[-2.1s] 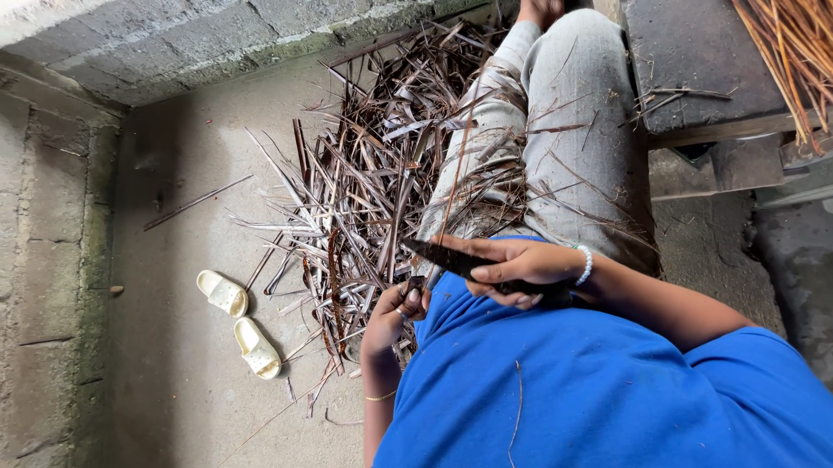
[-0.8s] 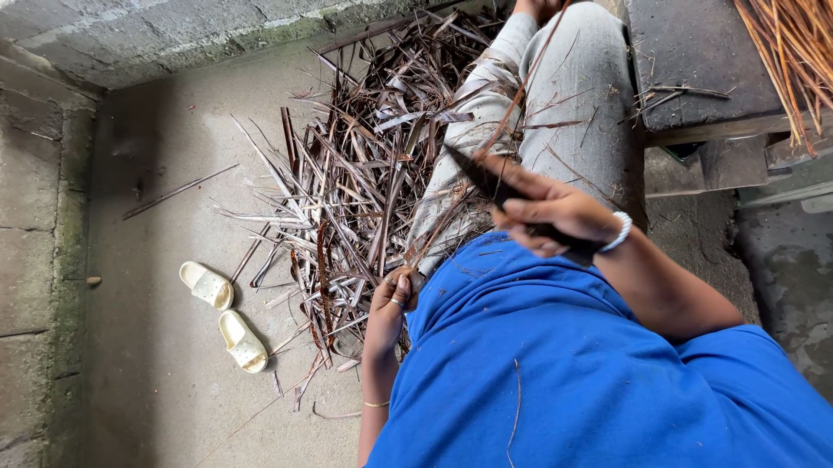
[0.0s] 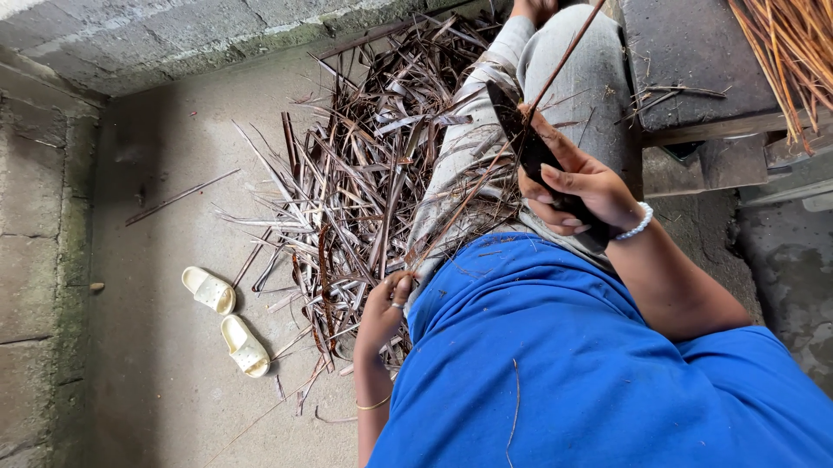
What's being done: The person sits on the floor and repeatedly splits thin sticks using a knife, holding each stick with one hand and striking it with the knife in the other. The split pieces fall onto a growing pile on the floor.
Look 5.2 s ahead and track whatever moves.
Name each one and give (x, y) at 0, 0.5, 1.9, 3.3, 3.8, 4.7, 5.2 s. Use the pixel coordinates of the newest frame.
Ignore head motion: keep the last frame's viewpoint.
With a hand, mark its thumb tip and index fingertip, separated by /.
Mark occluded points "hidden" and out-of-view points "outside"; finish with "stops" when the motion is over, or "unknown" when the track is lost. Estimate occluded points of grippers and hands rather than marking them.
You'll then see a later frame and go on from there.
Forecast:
black knife: (540, 164) (498, 228) (531, 182) (546, 177) (525, 194) (532, 184) (489, 229)
thin brown palm leaf rib: (514, 137) (493, 138) (501, 138) (509, 150) (499, 156) (508, 166) (489, 168)
left hand: (412, 286)/(417, 281) (431, 262)/(449, 275) (396, 282)/(403, 274) (366, 301)/(379, 295) (359, 298)/(366, 294) (351, 303)/(359, 299) (425, 261)/(422, 251)
right hand: (546, 168)/(524, 109) (500, 228)/(465, 185) (527, 185)/(503, 138) (557, 188)/(537, 124) (527, 199)/(504, 144) (541, 192)/(526, 132) (494, 238)/(468, 189)

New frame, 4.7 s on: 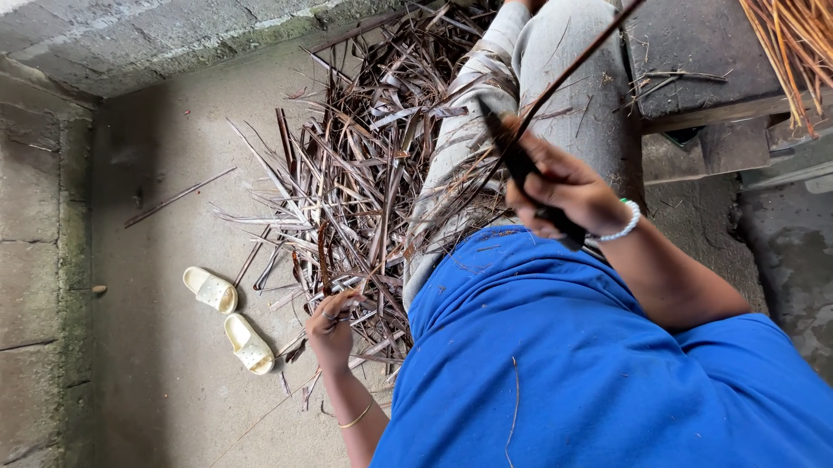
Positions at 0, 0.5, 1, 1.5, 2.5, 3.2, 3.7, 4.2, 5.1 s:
black knife: (526, 172) (483, 219) (509, 195) (499, 208) (519, 184) (470, 249) (575, 117) (495, 208) (506, 194)
thin brown palm leaf rib: (501, 153) (482, 156) (473, 178) (450, 192) (445, 220) (424, 247) (469, 174) (438, 215) (397, 198)
left hand: (348, 298)/(356, 294) (421, 254)/(417, 243) (408, 265)/(421, 272) (403, 272)/(415, 281) (369, 307)/(384, 309) (400, 282)/(403, 285) (375, 287)/(380, 286) (406, 270)/(392, 233) (303, 246)/(309, 234)
right hand: (535, 179)/(518, 117) (488, 227)/(460, 179) (510, 205)/(486, 151) (500, 209)/(473, 165) (517, 176)/(500, 122) (468, 253)/(433, 221) (567, 129)/(565, 68) (494, 213)/(465, 165) (508, 202)/(479, 147)

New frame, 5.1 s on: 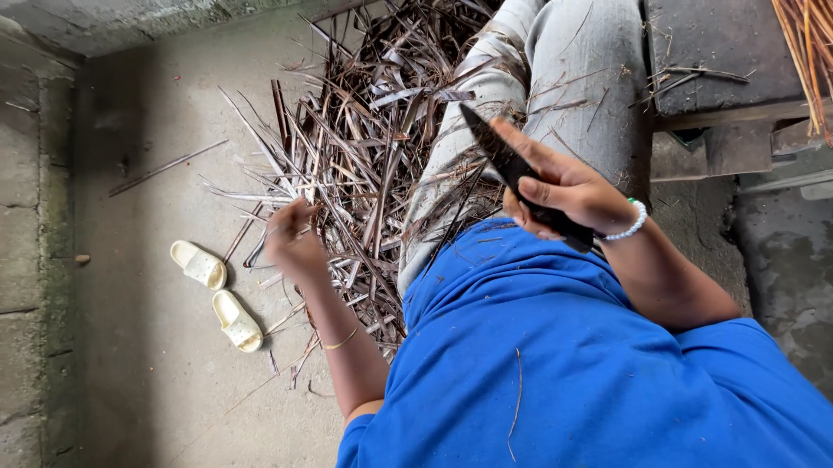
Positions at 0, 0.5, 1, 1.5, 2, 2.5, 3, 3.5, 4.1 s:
black knife: (522, 177) (491, 204) (492, 190) (483, 219) (477, 235) (485, 218) (473, 229) (525, 170) (468, 236)
thin brown palm leaf rib: (404, 175) (437, 181) (472, 170) (494, 186) (486, 198) (450, 175) (437, 191) (384, 213) (430, 196)
left hand: (300, 221)/(308, 209) (309, 255)/(308, 253) (400, 264)/(402, 269) (437, 232)/(430, 216) (433, 230)/(437, 237) (427, 238)/(443, 235) (429, 228)/(440, 238) (391, 255)/(400, 254) (428, 234)/(429, 228)
right hand: (523, 186)/(497, 125) (488, 208)/(457, 158) (493, 190)/(466, 153) (484, 222)/(449, 186) (480, 235)/(442, 203) (488, 221)/(455, 180) (472, 229)/(440, 198) (514, 163)/(493, 118) (461, 238)/(430, 206)

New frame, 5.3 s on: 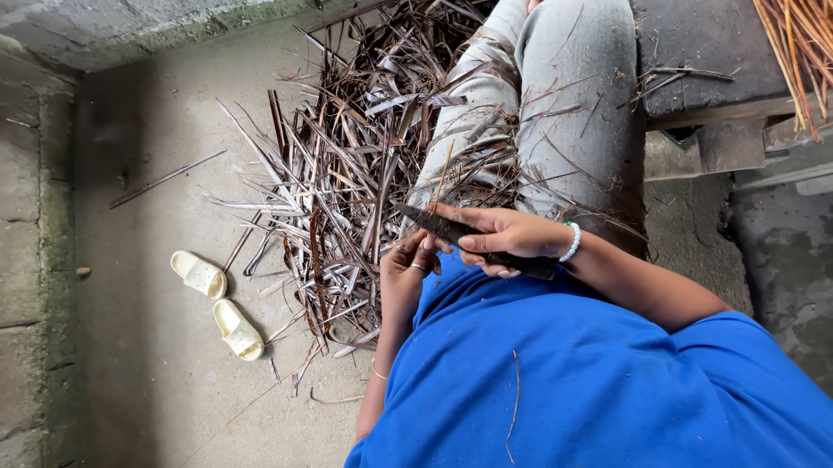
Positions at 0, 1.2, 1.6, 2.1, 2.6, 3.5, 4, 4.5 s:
black knife: (472, 241) (480, 230) (489, 200) (494, 186) (499, 187) outside outside outside
left hand: (429, 238)/(439, 240) (421, 242)/(430, 240) (427, 244)/(430, 236) (427, 249)/(433, 243) (408, 254)/(412, 250) (410, 240)/(406, 225) (421, 239)/(422, 222) (422, 235)/(428, 220)
right hand: (463, 242)/(431, 212) (472, 235)/(440, 193) (478, 202)/(455, 165) (488, 187)/(465, 150) (497, 180)/(484, 171) outside outside outside

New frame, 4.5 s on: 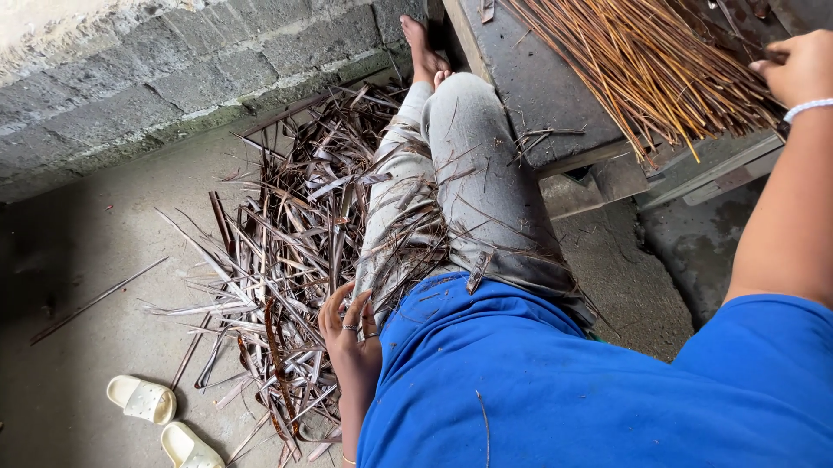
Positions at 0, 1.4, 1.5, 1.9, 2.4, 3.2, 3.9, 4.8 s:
black knife: (771, 56) (734, 2) outside (442, 157) (453, 258) (401, 317) (395, 329) (393, 332)
long brown palm leaflet with rib: hidden (773, 75) (681, 85) (420, 192) (393, 196) (411, 186) (389, 195) (384, 204)
left hand: (368, 308)/(369, 293) (383, 310)/(385, 292) (395, 304)/(392, 282) (423, 305)/(435, 282) (370, 305)/(388, 298) (389, 312)/(394, 315) (388, 323)/(380, 337) (379, 334)/(373, 346)
right hand: (749, 59)/(771, 44) outside (677, 1)/(684, 5) (418, 177)/(412, 176) (428, 234)/(421, 219) (400, 318)/(372, 296) (405, 328)/(371, 314) (401, 332)/(367, 321)

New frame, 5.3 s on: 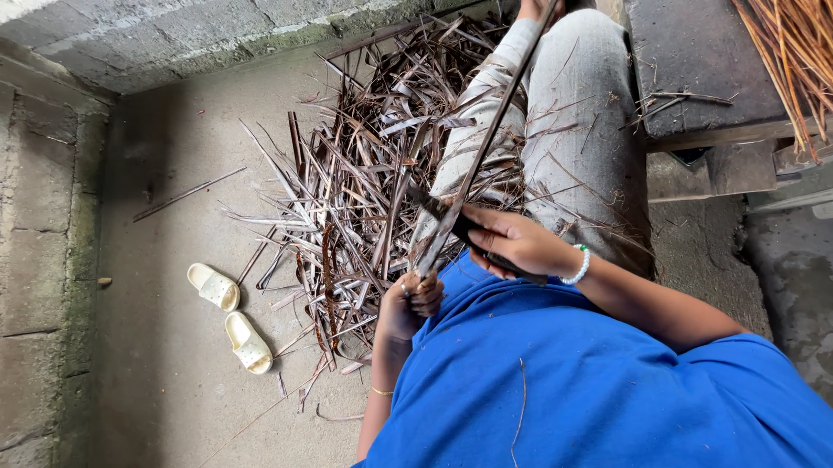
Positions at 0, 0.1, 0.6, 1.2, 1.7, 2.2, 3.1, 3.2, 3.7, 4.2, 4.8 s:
black knife: (471, 231) (482, 217) (487, 205) (472, 217) (468, 221) (501, 184) (500, 177) (487, 193) (522, 162) (521, 173) (470, 247)
long brown palm leaflet with rib: (491, 137) (492, 141) (490, 154) (515, 108) (520, 105) (465, 176) (442, 198) (443, 208) (534, 123) (421, 129) (462, 119)
left hand: (427, 277)/(420, 288) (417, 285)/(413, 295) (378, 297)/(380, 304) (452, 245)/(425, 210) (420, 245)/(418, 238) (365, 288)/(367, 279) (348, 262)/(349, 262) (361, 257)/(365, 251) (416, 253)/(418, 246) (419, 251)/(412, 240) (445, 245)/(437, 234)
right hand: (474, 233)/(446, 207) (481, 219)/(454, 192) (487, 204)/(467, 179) (474, 216)/(455, 192) (470, 218)/(450, 199) (501, 176)/(485, 153) (502, 179)/(484, 141) (489, 202)/(466, 160) (525, 170)/(507, 132) (519, 182)/(500, 122) (469, 250)/(440, 217)

